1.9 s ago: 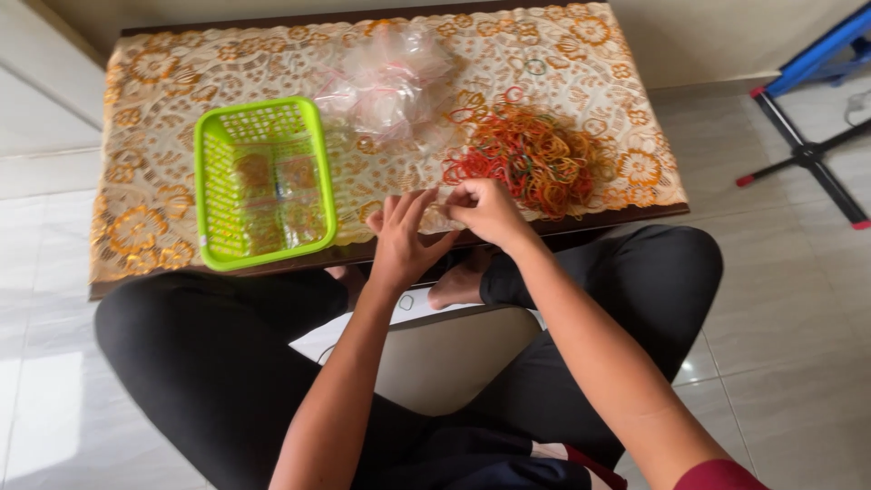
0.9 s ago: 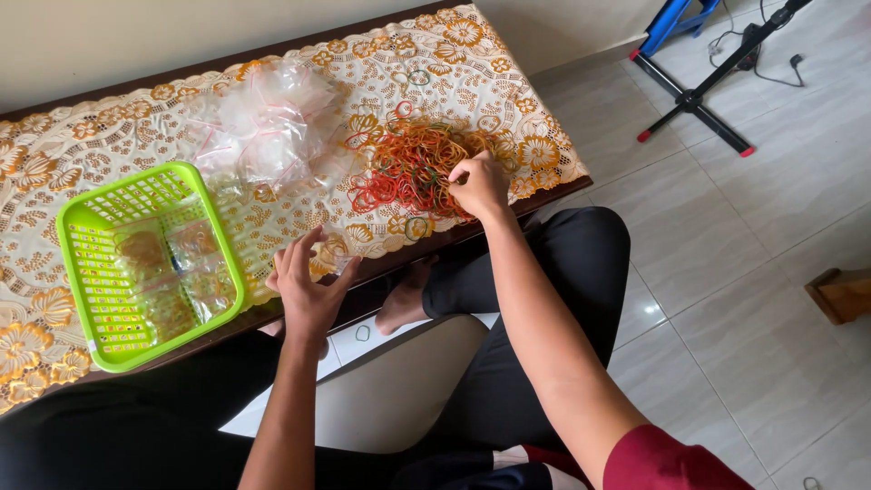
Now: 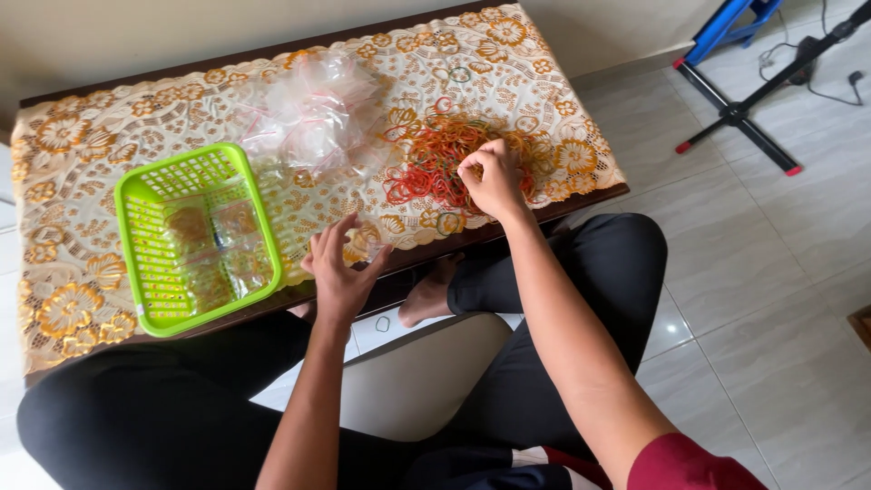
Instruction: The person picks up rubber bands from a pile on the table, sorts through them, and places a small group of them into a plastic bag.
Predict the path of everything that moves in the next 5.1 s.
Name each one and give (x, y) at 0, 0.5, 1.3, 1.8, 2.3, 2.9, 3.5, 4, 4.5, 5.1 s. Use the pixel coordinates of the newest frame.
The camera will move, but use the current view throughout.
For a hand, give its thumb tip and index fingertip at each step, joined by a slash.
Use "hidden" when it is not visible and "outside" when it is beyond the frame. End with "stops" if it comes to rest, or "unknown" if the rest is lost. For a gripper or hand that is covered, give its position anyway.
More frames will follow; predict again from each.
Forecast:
small clear zip bag: (363, 242) (361, 242) (359, 242) (361, 243) (368, 245) (373, 247) (379, 255) (357, 249) (346, 238) (355, 243)
yellow-orange rubber band: hidden (423, 199) (384, 225) (382, 229) (378, 232) (382, 226) hidden hidden hidden hidden
left hand: (390, 248)/(355, 215) (389, 249)/(352, 214) (383, 247)/(350, 213) (387, 249)/(355, 214) (392, 255)/(364, 215) (375, 232)/(374, 229) (388, 242)/(392, 239) (342, 215)/(348, 212) (316, 210)/(318, 201) (354, 215)/(352, 218)
right hand: (462, 173)/(465, 172) (416, 193)/(415, 187) (381, 214)/(379, 212) (380, 221)/(377, 215) (375, 230)/(375, 221) (389, 240)/(387, 215) (377, 259)/(370, 235) (380, 202)/(369, 208) (354, 228)/(354, 218) (363, 218)/(360, 210)

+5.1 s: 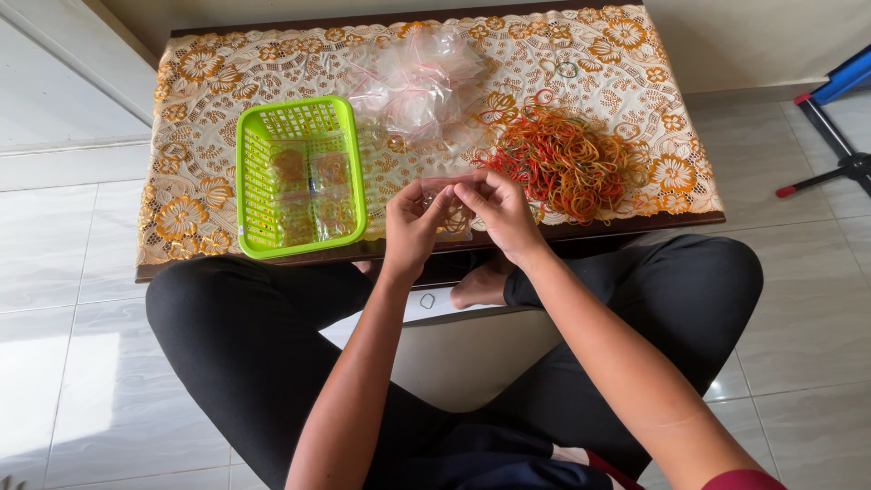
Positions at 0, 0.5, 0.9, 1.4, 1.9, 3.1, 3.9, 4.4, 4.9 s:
small clear zip bag: (448, 211) (454, 209) (464, 195) (469, 191) (456, 206) (457, 214) stops
right hand: (458, 189)/(456, 181) (460, 183)/(458, 183) (476, 170)/(474, 171) (483, 165)/(481, 167) (463, 182)/(460, 182) (462, 186)/(463, 182) (458, 191)/(459, 184) (457, 196)/(458, 192) (456, 198)/(460, 193)

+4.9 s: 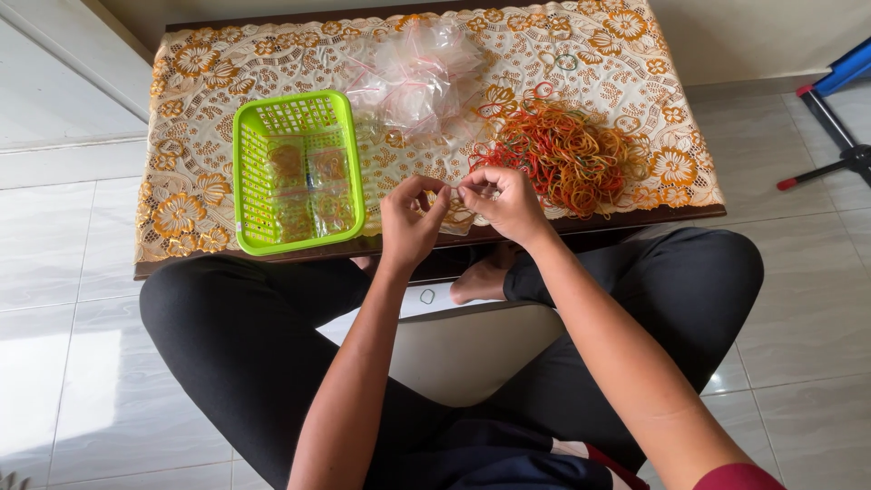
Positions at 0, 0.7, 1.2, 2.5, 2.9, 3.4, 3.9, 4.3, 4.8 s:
small clear zip bag: (456, 211) (443, 207) (427, 209) (412, 156) (406, 156) (408, 157) (407, 162) (405, 157) (396, 182)
left hand: (447, 189)/(448, 190) (419, 186)/(422, 187) (412, 181)/(417, 185) (389, 160)/(416, 163) (388, 161)/(411, 151) (394, 164)/(411, 161) (396, 168)/(412, 165) (390, 157)/(413, 162) (373, 149)/(405, 144)
right hand: (455, 193)/(459, 188) (465, 188)/(471, 186) (423, 196)/(421, 202) (388, 153)/(389, 172) (392, 155)/(389, 171) (400, 157)/(400, 180) (403, 161)/(408, 185) (397, 152)/(396, 177) (390, 137)/(378, 161)

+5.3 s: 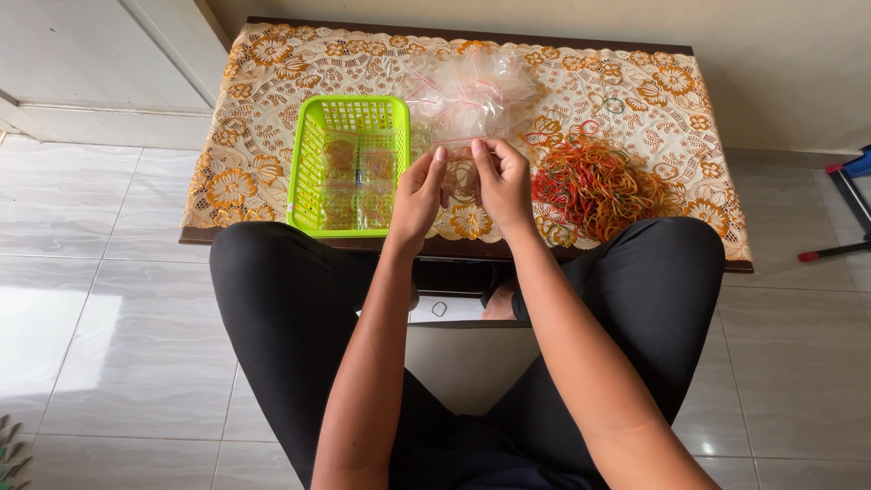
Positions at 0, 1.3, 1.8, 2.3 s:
small clear zip bag: (460, 176) (446, 166) (441, 166) (435, 174)
left hand: (444, 149)/(458, 180) (425, 173)/(430, 178) (419, 174)/(425, 180) (417, 171)/(418, 174)
right hand: (479, 141)/(470, 151) (467, 167)/(461, 146) (463, 194)/(460, 135) (455, 200)/(448, 141)

